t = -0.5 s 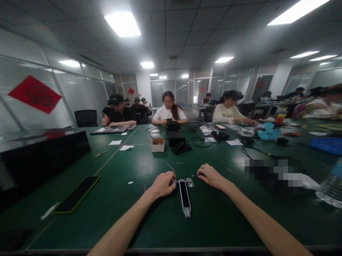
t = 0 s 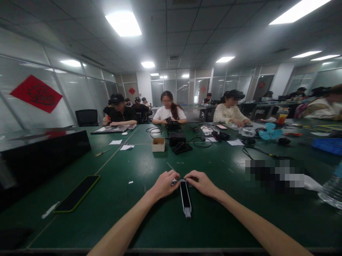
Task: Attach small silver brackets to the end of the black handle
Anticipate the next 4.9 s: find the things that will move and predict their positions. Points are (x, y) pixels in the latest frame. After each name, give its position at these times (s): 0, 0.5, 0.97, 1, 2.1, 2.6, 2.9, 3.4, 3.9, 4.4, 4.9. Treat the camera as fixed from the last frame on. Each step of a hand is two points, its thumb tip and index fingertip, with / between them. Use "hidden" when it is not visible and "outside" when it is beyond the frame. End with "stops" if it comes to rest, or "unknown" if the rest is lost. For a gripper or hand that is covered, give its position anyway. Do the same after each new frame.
right hand: (188, 179)/(185, 180) (184, 182)/(182, 182) (184, 181)/(183, 184) (184, 180)/(183, 183) (190, 182)/(188, 182) (189, 183)/(188, 182) (189, 183)/(188, 182) (189, 182)/(188, 183) (189, 182)/(188, 181) (190, 183)/(187, 180) (196, 176)/(192, 172)

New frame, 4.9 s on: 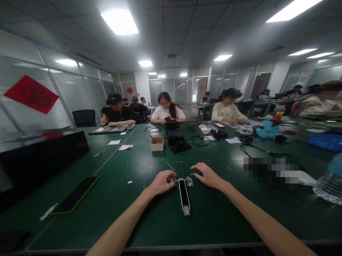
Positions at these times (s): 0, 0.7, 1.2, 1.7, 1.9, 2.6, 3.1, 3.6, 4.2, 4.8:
right hand: (194, 174)/(191, 170) (192, 178)/(190, 178) (190, 182)/(189, 181) (189, 182)/(189, 181) (189, 180)/(188, 181) (189, 182)/(189, 181) (189, 179)/(188, 180) (191, 178)/(189, 180) (191, 178)/(189, 180) (200, 174)/(197, 174)

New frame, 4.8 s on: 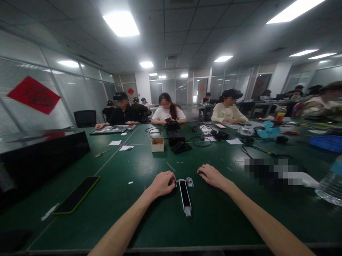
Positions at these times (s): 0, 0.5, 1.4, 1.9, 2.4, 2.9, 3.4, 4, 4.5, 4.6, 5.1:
left hand: (174, 183)/(175, 181) (177, 180)/(178, 177) (181, 180)/(182, 178) (180, 180)/(181, 178) (173, 183)/(174, 182) (174, 183)/(175, 183) (175, 184)/(175, 183) (175, 184)/(174, 183) (175, 183)/(174, 182) (175, 183)/(174, 183) (172, 180)/(174, 182)
right hand: (201, 174)/(198, 175) (188, 175)/(187, 176) (182, 178)/(180, 180) (182, 179)/(181, 180) (192, 176)/(192, 178) (191, 180)/(191, 182) stops

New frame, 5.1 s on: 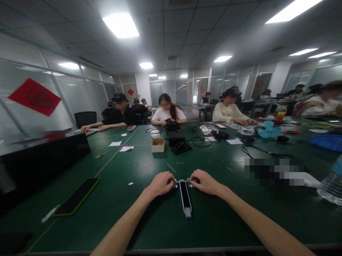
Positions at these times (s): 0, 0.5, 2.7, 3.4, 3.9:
small silver bracket: (190, 183) (190, 183) hidden (224, 153) (223, 152)

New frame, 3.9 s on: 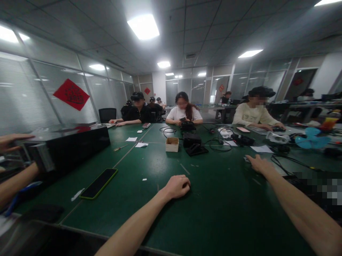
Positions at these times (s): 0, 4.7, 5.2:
right hand: (254, 163)/(247, 157) (249, 157)/(256, 161) unknown

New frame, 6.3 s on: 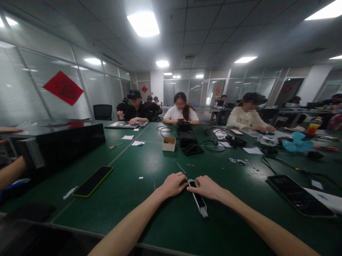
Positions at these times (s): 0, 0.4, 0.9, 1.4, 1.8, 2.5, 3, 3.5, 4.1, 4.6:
small silver bracket: (233, 161) (233, 161) (233, 161) (233, 161) (233, 161) (233, 161) (233, 161) (233, 161) (233, 161) (226, 160)
right hand: (189, 186)/(198, 191) (199, 183)/(198, 184) (200, 185)/(199, 186) (200, 185)/(199, 186) (200, 185)/(199, 186) (200, 185)/(199, 186) (200, 185)/(199, 187) (202, 181)/(200, 182) (239, 157)/(250, 160) (224, 161)/(224, 158)

